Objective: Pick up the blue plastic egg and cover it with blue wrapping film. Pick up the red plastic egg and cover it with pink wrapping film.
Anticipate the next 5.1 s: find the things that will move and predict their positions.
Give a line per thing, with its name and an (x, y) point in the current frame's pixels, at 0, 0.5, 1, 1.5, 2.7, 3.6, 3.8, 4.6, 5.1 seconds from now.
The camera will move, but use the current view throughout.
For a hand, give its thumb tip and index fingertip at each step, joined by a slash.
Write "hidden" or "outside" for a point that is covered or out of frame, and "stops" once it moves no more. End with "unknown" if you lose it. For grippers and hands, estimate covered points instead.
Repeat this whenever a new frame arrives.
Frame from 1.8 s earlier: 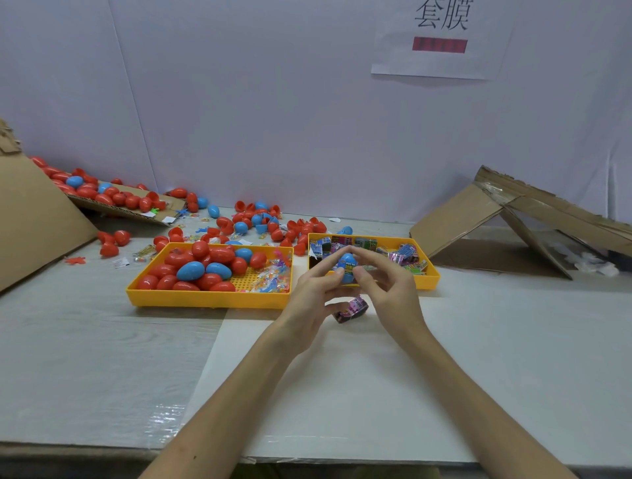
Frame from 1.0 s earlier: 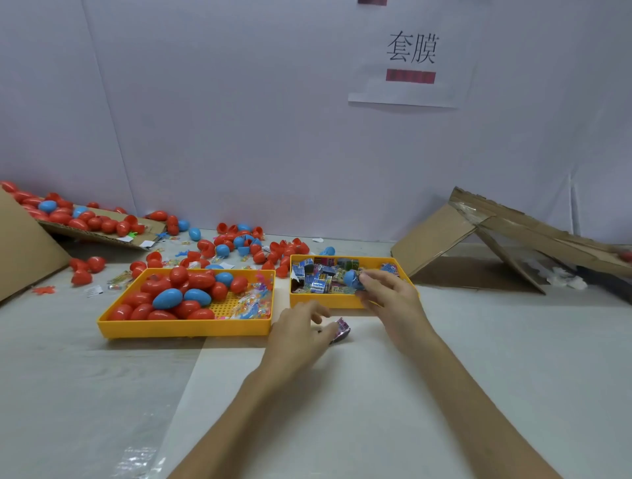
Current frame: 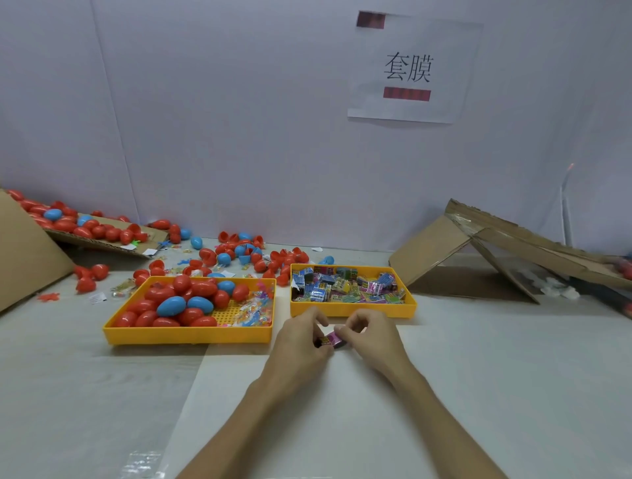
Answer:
red plastic egg: (240, 292) (240, 292) (240, 292) (240, 292) (240, 292) hidden hidden (308, 287) (316, 288)
pink wrapping film: (335, 340) (361, 319) (342, 328) (333, 309) (328, 314) (331, 296) (330, 296) (339, 286) (337, 287)
left hand: (331, 343)/(328, 324) (335, 341)/(330, 320) (336, 321)/(342, 319) (331, 312)/(332, 312) (322, 305)/(323, 306) (253, 286)/(265, 269) (245, 296)/(252, 280) (314, 292)/(309, 272) (315, 289)/(309, 273)
right hand: (334, 328)/(345, 336) (365, 306)/(369, 315) (336, 311)/(340, 314) (333, 312)/(337, 316) (333, 316)/(325, 309) (345, 304)/(333, 290) (344, 305)/(332, 290) (356, 295)/(342, 282) (355, 297)/(341, 283)

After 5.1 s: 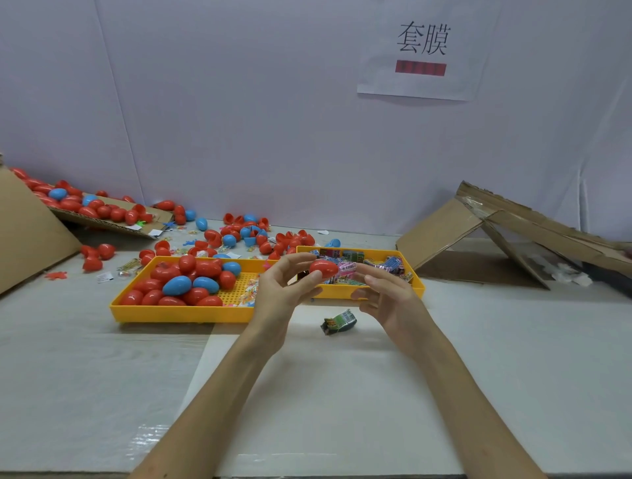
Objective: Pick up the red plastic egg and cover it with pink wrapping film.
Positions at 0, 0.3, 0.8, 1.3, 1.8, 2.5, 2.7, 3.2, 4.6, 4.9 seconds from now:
red plastic egg: (323, 269) (321, 267) (329, 276) (326, 279) (330, 285) (331, 288) (331, 289) (331, 284) (334, 277) (335, 277)
pink wrapping film: (345, 269) (343, 270) (340, 274) (339, 279) (342, 285) (344, 290) (343, 291) (338, 281) (334, 270) (334, 270)
left hand: (322, 270)/(316, 254) (321, 268)/(316, 252) (328, 276)/(326, 264) (331, 281)/(328, 264) (339, 288)/(336, 273) (340, 289)/(340, 274) (341, 291)/(341, 277) (335, 284)/(331, 277) (328, 273)/(336, 270) (328, 276)/(337, 271)
right hand: (363, 278)/(349, 264) (362, 278)/(347, 266) (357, 282)/(341, 269) (351, 284)/(340, 273) (348, 280)/(347, 272) (347, 284)/(347, 280) (347, 285)/(347, 282) (355, 277)/(361, 277) (335, 289)/(345, 265) (337, 288)/(345, 268)

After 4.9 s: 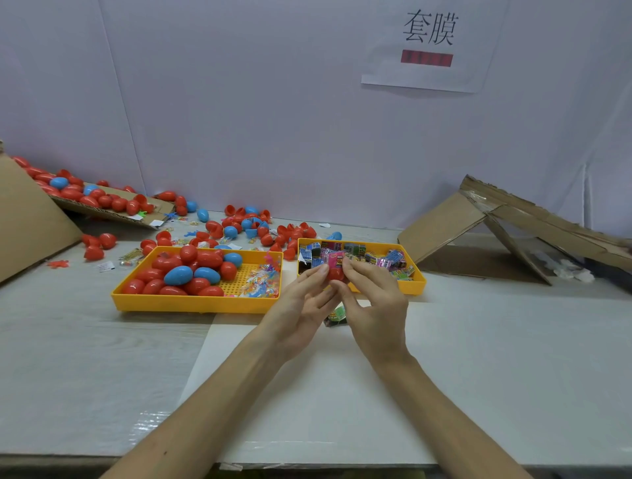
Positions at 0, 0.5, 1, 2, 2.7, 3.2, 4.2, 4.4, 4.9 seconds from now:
pink wrapping film: (336, 262) (332, 262) (336, 268) (331, 266) (335, 267) (335, 266) (330, 271) stops
left hand: (330, 267)/(338, 263) (330, 263)/(349, 263) (335, 265)/(352, 265) (328, 259)/(352, 262) (326, 262)/(353, 273) (330, 260)/(351, 267) (328, 260)/(345, 269) (327, 266)/(340, 269) (331, 273)/(330, 263)

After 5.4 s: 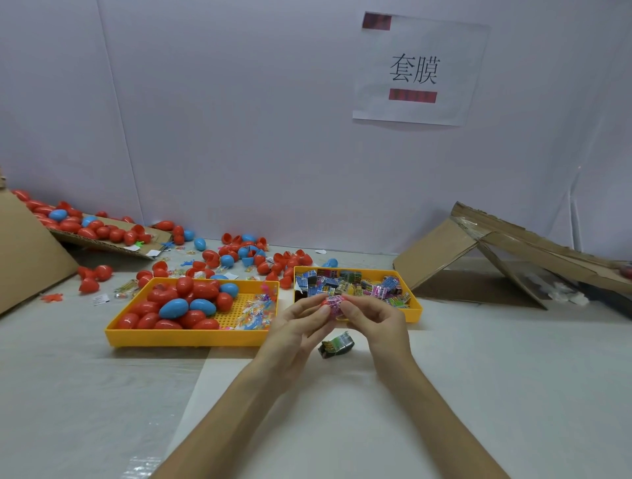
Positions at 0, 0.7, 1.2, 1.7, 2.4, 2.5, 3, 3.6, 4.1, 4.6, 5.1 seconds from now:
left hand: (330, 308)/(331, 294) (330, 314)/(327, 297) (334, 312)/(328, 296) (334, 309)/(331, 293) (332, 317)/(330, 285) (330, 316)/(329, 285) (334, 313)/(339, 293) (329, 303)/(338, 291) (330, 307)/(340, 293) (318, 293)/(331, 292) (324, 296)/(337, 295)
right hand: (344, 306)/(341, 296) (339, 308)/(340, 301) (339, 312)/(339, 312) (343, 310)/(341, 313) (349, 299)/(341, 293) (345, 302)/(340, 295) (350, 305)/(346, 302) (344, 305)/(341, 292) stops

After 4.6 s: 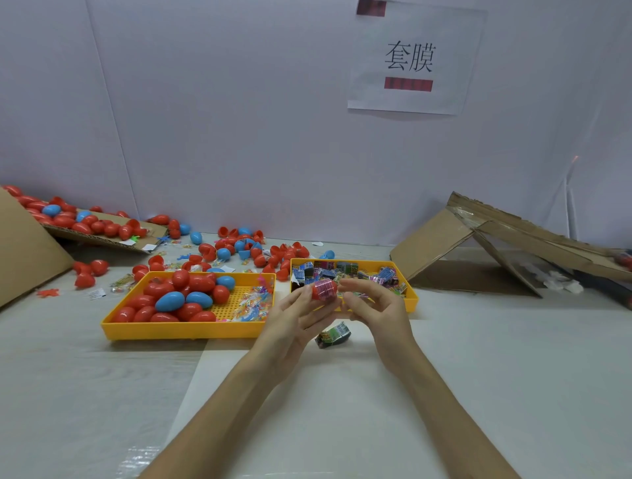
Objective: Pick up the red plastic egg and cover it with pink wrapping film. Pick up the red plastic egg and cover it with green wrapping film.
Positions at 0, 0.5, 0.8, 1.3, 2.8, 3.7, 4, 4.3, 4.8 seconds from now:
red plastic egg: (324, 290) (329, 295) (331, 297) (329, 294) (332, 295) (329, 302) (364, 283) (447, 198) hidden
pink wrapping film: (326, 289) (331, 294) (334, 296) (327, 294) (330, 295) (330, 302) (364, 282) (447, 197) hidden
stack of colorful wrapping films: (333, 337) (333, 337) (333, 337) (333, 337) (333, 337) (333, 337) (334, 337) (335, 338) (319, 334)
left hand: (314, 283)/(327, 283) (320, 286)/(333, 285) (319, 286)/(335, 296) (318, 291)/(330, 286) (321, 292)/(331, 282) (321, 290)/(326, 279) (345, 340)/(344, 318) (331, 338)/(345, 320) (325, 337)/(328, 316)
right hand: (343, 295)/(339, 281) (341, 294)/(340, 285) (344, 291)/(338, 281) (340, 293)/(335, 278) (341, 292)/(332, 279) (330, 302)/(333, 292) (373, 281)/(368, 280) (446, 204)/(438, 204) (324, 325)/(340, 330)

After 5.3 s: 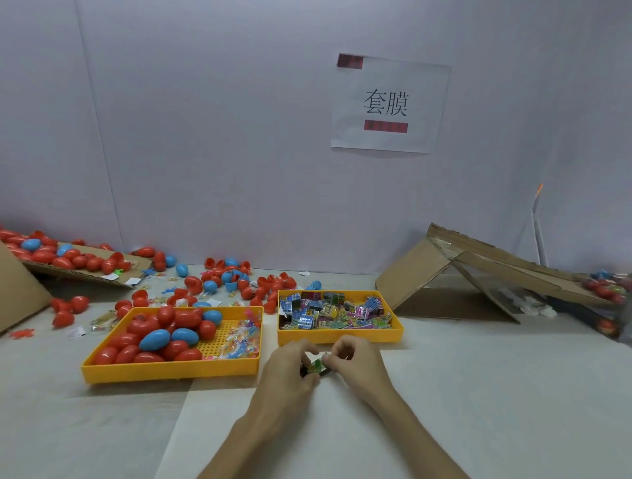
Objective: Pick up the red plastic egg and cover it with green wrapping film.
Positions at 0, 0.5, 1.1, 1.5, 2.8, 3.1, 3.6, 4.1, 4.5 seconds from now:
green wrapping film: (319, 365) (341, 344) (319, 352) (321, 341) (318, 345) (318, 348) (324, 344) (320, 348) (317, 348)
left hand: (318, 370)/(320, 347) (327, 366)/(323, 345) (314, 342)/(316, 348) (315, 337)/(315, 344) (316, 340)/(318, 337) (311, 346)/(317, 343) (314, 342)/(318, 339) (308, 341)/(315, 331) (306, 338)/(312, 329)
right hand: (322, 356)/(331, 362) (345, 338)/(351, 339) (329, 326)/(322, 332) (317, 347)/(321, 348) (315, 341)/(313, 353) (319, 337)/(313, 346) (327, 333)/(329, 343) (320, 336)/(317, 346) (318, 341)/(314, 344)

